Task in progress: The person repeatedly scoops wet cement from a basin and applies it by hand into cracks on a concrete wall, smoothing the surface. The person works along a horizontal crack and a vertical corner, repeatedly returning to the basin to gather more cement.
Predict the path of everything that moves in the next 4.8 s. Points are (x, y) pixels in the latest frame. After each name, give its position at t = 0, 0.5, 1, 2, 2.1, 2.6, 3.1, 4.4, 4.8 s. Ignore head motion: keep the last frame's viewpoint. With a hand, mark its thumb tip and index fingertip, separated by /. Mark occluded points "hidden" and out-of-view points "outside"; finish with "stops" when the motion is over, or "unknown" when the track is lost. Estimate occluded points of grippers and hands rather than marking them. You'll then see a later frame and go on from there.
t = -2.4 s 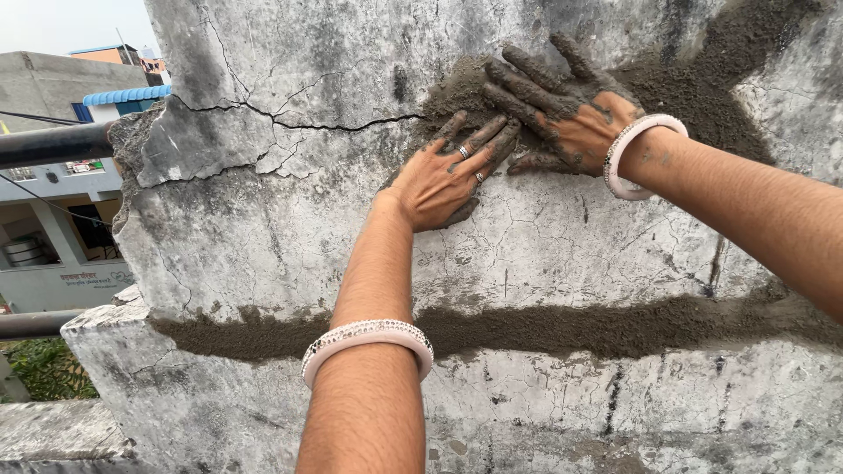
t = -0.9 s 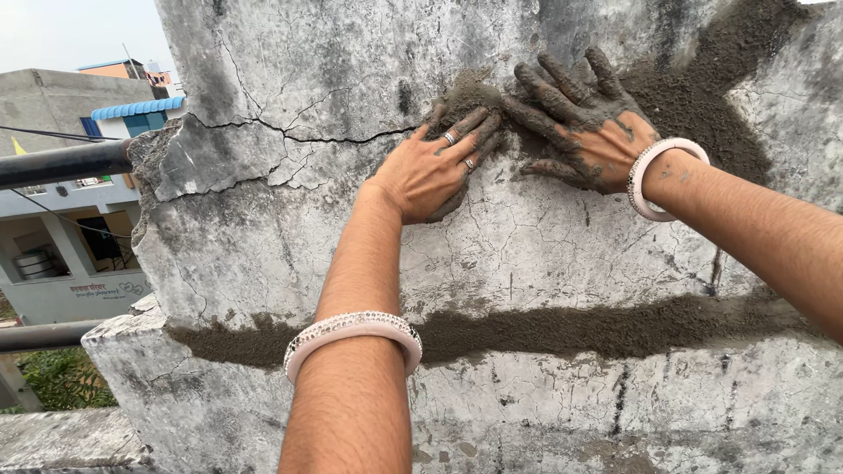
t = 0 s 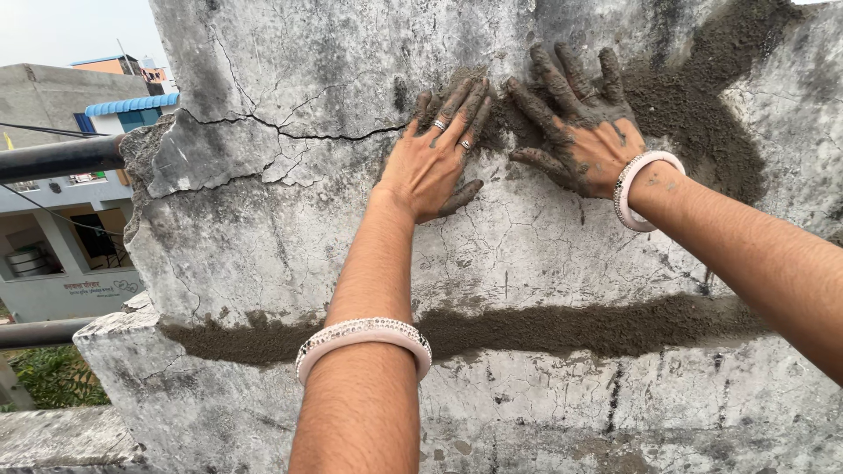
clump of wet cement: (485, 116) (488, 113) (495, 114) (505, 124) (507, 123) (515, 114) stops
left hand: (445, 162)/(479, 115) (447, 169)/(472, 134) (459, 168)/(483, 134) (483, 144)/(494, 93) (478, 141)/(497, 87) (498, 185)/(520, 169) (510, 185)/(521, 170) (496, 157)/(526, 117) (496, 166)/(529, 121)
right hand: (589, 160)/(558, 118) (618, 193)/(564, 173) (599, 188)/(558, 145) (620, 176)/(584, 150) (637, 186)/(604, 167) (692, 194)/(641, 193) (714, 194)/(651, 183) (629, 186)/(591, 156) (640, 200)/(607, 168)

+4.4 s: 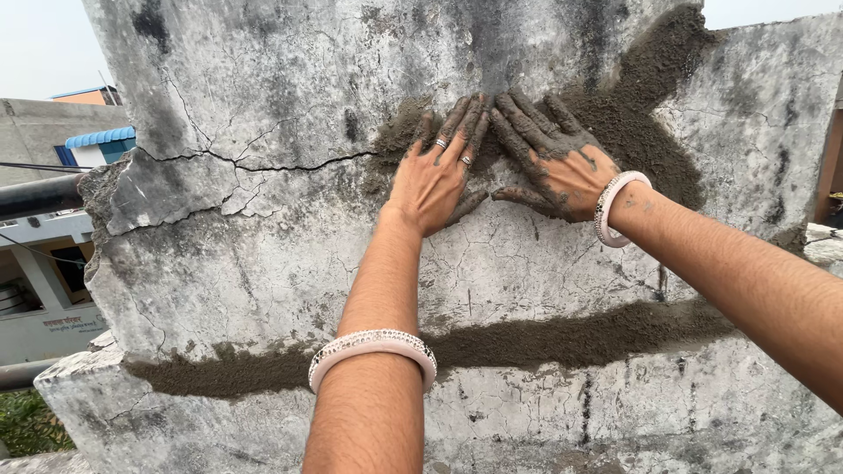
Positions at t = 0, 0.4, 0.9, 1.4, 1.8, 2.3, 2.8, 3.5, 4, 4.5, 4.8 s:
left hand: (449, 174)/(475, 136) (450, 183)/(477, 139) (431, 187)/(446, 160) (446, 193)/(452, 151) (458, 192)/(465, 166) (471, 193)/(485, 163) (486, 204)/(503, 174) (459, 220)/(462, 209) (418, 218)/(422, 206) (420, 206)/(435, 184) (418, 213)/(417, 209)
right hand: (579, 194)/(543, 167) (591, 207)/(559, 178) (564, 228)/(538, 210) (551, 222)/(522, 203) (591, 219)/(555, 203) (599, 218)/(580, 202) (642, 221)/(592, 200) (649, 231)/(595, 225) (607, 215)/(559, 219) (554, 214)/(524, 194) (566, 218)/(535, 198)

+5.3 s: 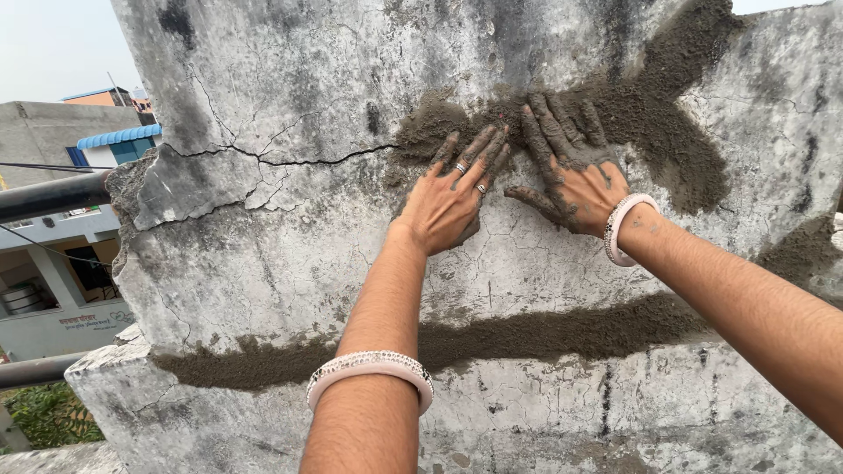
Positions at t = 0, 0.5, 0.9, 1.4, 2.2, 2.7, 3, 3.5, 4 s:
left hand: (464, 199)/(474, 174) (484, 183)/(513, 133) (495, 186)/(527, 139) (529, 195)/(554, 151) (502, 283)/(528, 239) (493, 396)/(506, 365) (495, 464)/(496, 445) outside outside
right hand: (585, 221)/(554, 187) (625, 228)/(581, 203) (626, 226)/(596, 200) (630, 218)/(606, 192) (575, 278)/(571, 224) (554, 398)/(567, 402) (538, 453)/(548, 447) outside outside

